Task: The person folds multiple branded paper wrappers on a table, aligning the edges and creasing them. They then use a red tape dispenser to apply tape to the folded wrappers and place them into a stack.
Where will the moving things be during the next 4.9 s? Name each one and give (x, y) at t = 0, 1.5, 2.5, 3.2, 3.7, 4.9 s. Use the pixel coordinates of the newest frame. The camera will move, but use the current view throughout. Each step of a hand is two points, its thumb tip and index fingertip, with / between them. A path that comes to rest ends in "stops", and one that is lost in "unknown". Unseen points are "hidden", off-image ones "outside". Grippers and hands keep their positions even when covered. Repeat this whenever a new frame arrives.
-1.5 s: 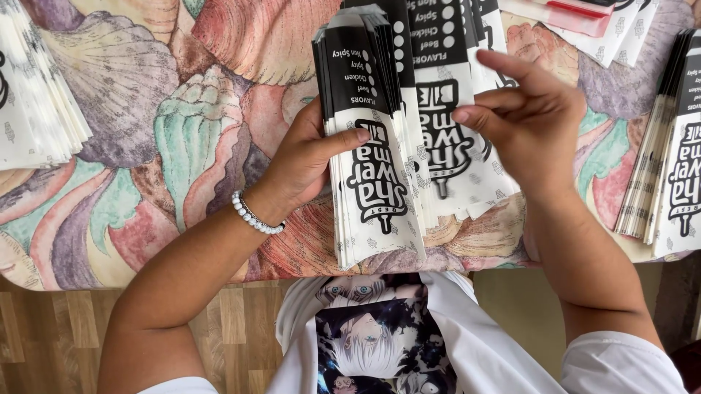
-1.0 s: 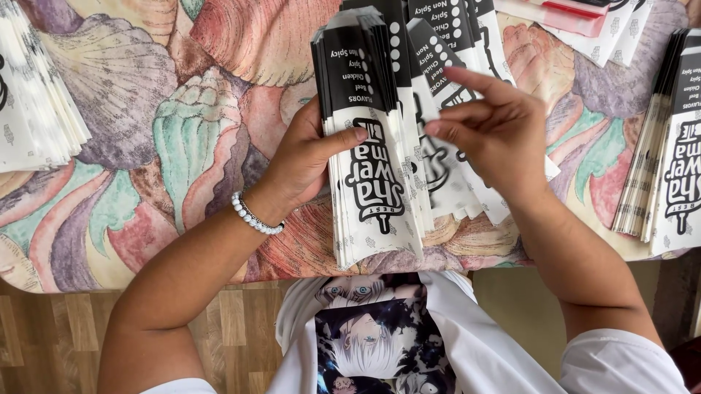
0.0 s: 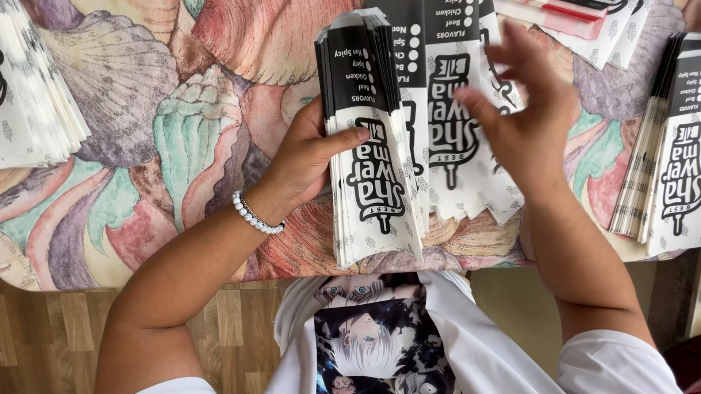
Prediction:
right hand: (453, 92)/(505, 26) (432, 127)/(454, 66) (417, 139)/(436, 77) (418, 135)/(438, 80) (449, 110)/(474, 55) (417, 137)/(430, 86)

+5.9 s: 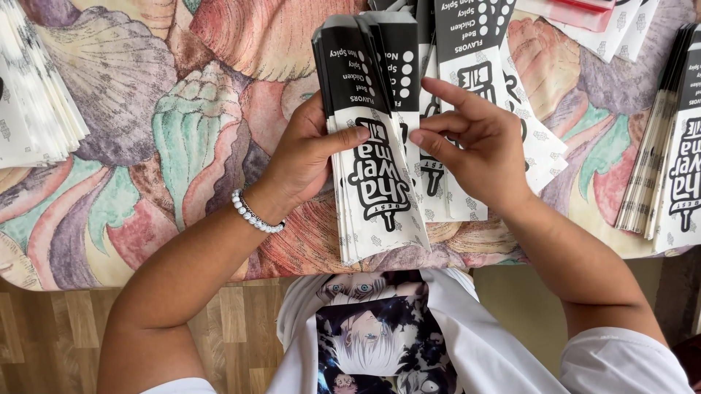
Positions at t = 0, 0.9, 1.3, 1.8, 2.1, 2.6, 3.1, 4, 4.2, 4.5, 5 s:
right hand: (414, 140)/(427, 82) (445, 107)/(492, 37) (447, 115)/(468, 55) (468, 91)/(494, 40) (431, 125)/(450, 67) (417, 148)/(430, 96) (476, 80)/(532, 14) (436, 144)/(456, 81) (463, 112)/(492, 49) (486, 75)/(514, 25) (436, 127)/(460, 56)

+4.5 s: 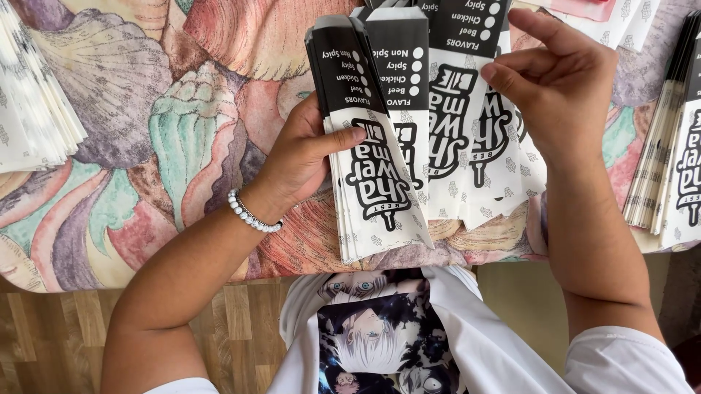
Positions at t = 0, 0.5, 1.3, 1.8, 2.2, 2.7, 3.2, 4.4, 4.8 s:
left hand: (364, 135)/(355, 106) (367, 136)/(358, 107) (367, 136)/(359, 105) (369, 139)/(359, 109) (371, 137)/(366, 91) (371, 135)/(363, 100) (367, 137)/(361, 105) stops
right hand: (484, 68)/(512, 16) (432, 123)/(456, 50) (427, 126)/(440, 76) (412, 143)/(434, 71) (405, 145)/(418, 90) (411, 139)/(425, 81) (453, 87)/(533, 5) (454, 90)/(504, 24) (422, 125)/(451, 59)

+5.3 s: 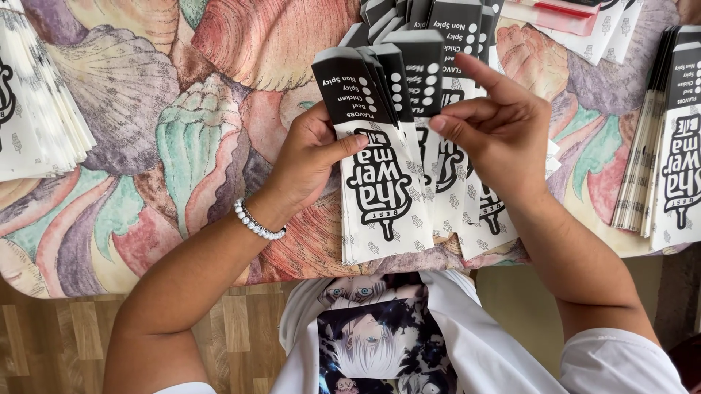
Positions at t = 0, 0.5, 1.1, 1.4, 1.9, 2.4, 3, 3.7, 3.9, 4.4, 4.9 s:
right hand: (434, 121)/(462, 57) (422, 131)/(452, 76) (415, 142)/(444, 82) (461, 88)/(519, 26) (410, 149)/(436, 94) (463, 88)/(510, 29) (456, 98)/(493, 49) (448, 111)/(486, 57) (464, 95)/(502, 41) (410, 152)/(430, 92) (438, 122)/(468, 59)

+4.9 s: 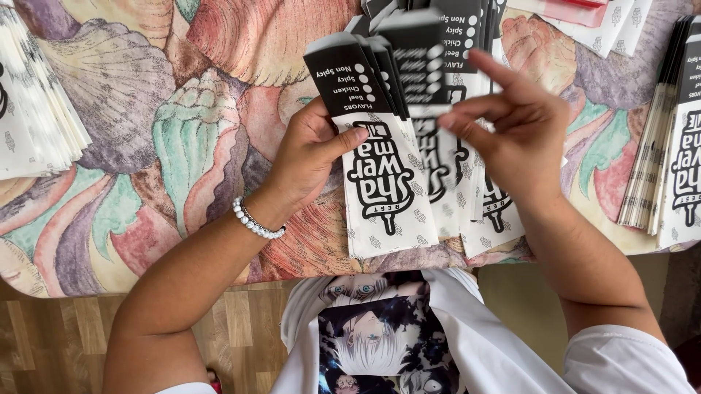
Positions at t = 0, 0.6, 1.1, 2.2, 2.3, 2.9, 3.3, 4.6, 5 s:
right hand: (442, 118)/(474, 52) (439, 119)/(471, 63) (407, 150)/(430, 89) (417, 133)/(443, 78) (427, 123)/(457, 68) (476, 91)/(519, 42) (448, 124)/(497, 35) (408, 145)/(441, 72) (464, 80)/(527, 7)

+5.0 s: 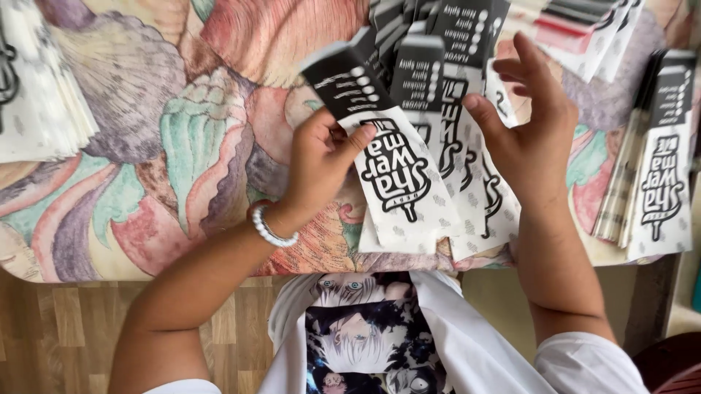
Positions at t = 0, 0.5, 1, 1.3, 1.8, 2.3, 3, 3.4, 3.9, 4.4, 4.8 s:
stack of black-and-white shawarma wrappers: (383, 149) (453, 146) (437, 146) (428, 150) (471, 83) outside outside outside (465, 0) outside (501, 0)
left hand: (376, 130)/(368, 118) (436, 131)/(386, 92) (378, 115)/(338, 89) (373, 104)/(340, 81) (439, 117)/outside (551, 93)/outside outside outside outside (492, 19)/outside (514, 44)/outside
right hand: (464, 96)/(523, 36) (436, 116)/(478, 81) (424, 120)/(459, 82) (417, 118)/(455, 72) (471, 81)/(509, 12) (580, 36)/(574, 22) (506, 26)/outside (519, 9)/(516, 3) outside (616, 16)/outside (645, 28)/outside

